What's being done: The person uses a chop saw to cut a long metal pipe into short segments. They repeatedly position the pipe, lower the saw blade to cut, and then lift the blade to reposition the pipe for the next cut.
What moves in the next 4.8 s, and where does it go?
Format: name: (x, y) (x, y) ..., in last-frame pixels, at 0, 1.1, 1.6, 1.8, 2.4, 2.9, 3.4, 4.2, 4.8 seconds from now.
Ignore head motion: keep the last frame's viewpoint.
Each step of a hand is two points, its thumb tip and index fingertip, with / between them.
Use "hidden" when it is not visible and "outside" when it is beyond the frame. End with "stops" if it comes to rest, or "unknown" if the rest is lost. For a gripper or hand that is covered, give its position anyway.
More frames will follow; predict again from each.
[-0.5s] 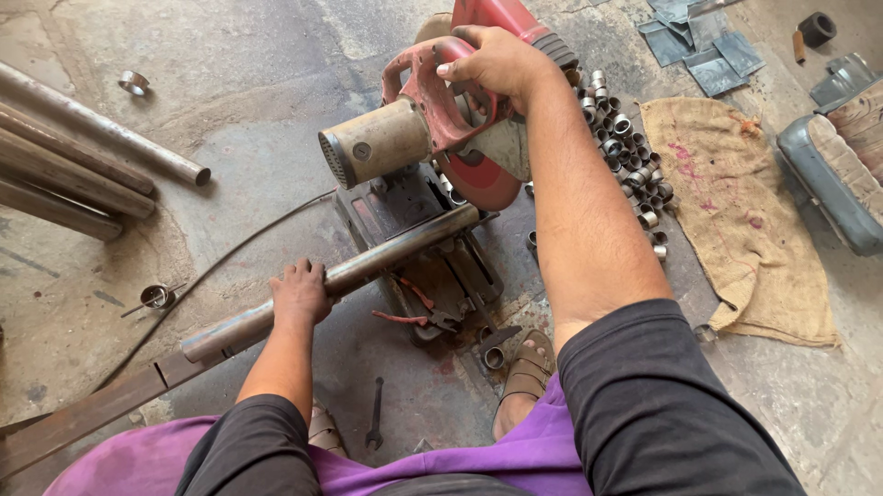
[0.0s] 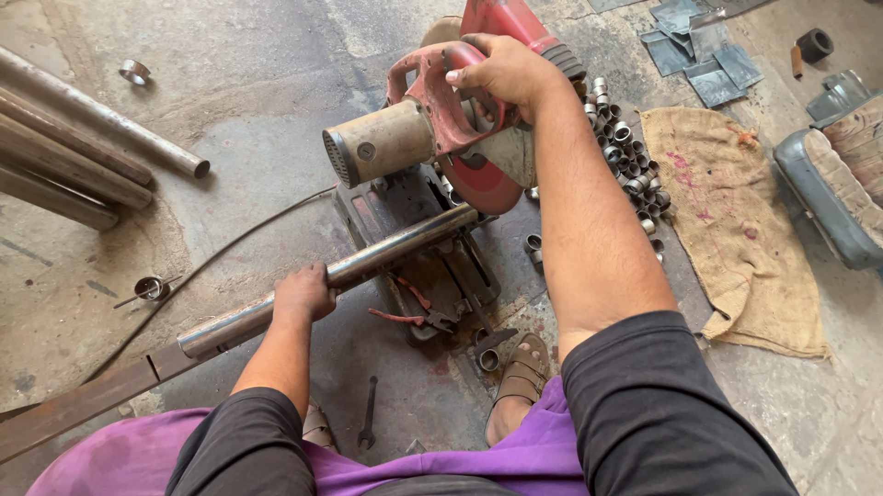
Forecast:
red chop saw: (444, 131) (447, 155) (448, 157) (447, 156) (448, 159) (447, 162) (445, 164) (449, 170) (451, 177)
left hand: (334, 290)/(319, 272) (330, 293)/(320, 271) (329, 293)/(320, 270) (330, 292)/(321, 271) (326, 296)/(321, 272) (326, 289)/(321, 272) (320, 279)/(317, 267) (323, 289)/(318, 270) (326, 290)/(319, 270)
right hand: (455, 85)/(461, 40) (464, 144)/(470, 98) (462, 142)/(472, 100) (464, 143)/(473, 101) (468, 146)/(475, 106) (467, 151)/(475, 109) (463, 161)/(477, 115) (470, 176)/(482, 130) (473, 189)/(486, 143)

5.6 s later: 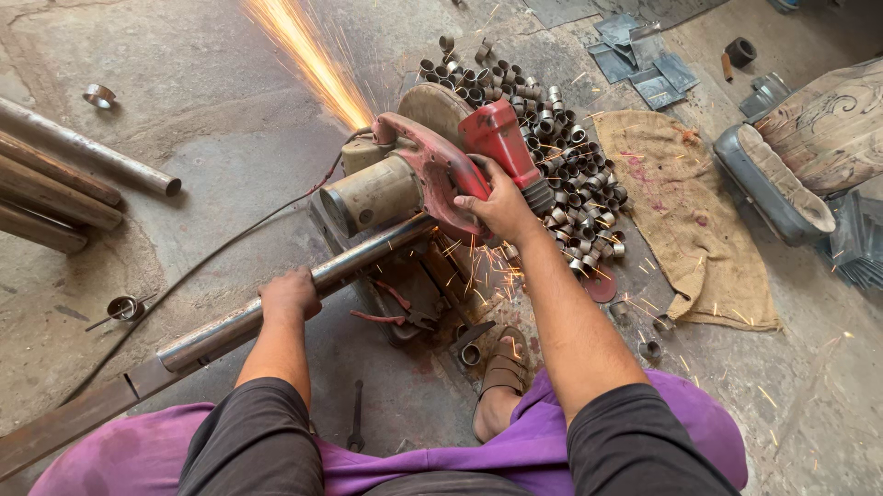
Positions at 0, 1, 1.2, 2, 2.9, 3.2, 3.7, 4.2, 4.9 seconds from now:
red chop saw: (430, 186) (434, 191) (435, 191) (425, 160) (409, 135) (413, 135) (412, 137) (410, 140) (414, 150)
long steel pipe: (301, 289) (302, 289) (302, 289) (308, 287) stops
left hand: (309, 299)/(304, 280) (315, 298)/(306, 277) (319, 299)/(307, 278) (314, 294)/(311, 272) (326, 288)/(316, 267) stops
right hand: (454, 203)/(466, 158) (459, 211)/(473, 167) (459, 211)/(473, 166) (448, 152)/(455, 99) (414, 86)/(423, 39) (424, 88)/(430, 43) (417, 91)/(426, 44) (415, 96)/(424, 47) (427, 130)/(435, 77)

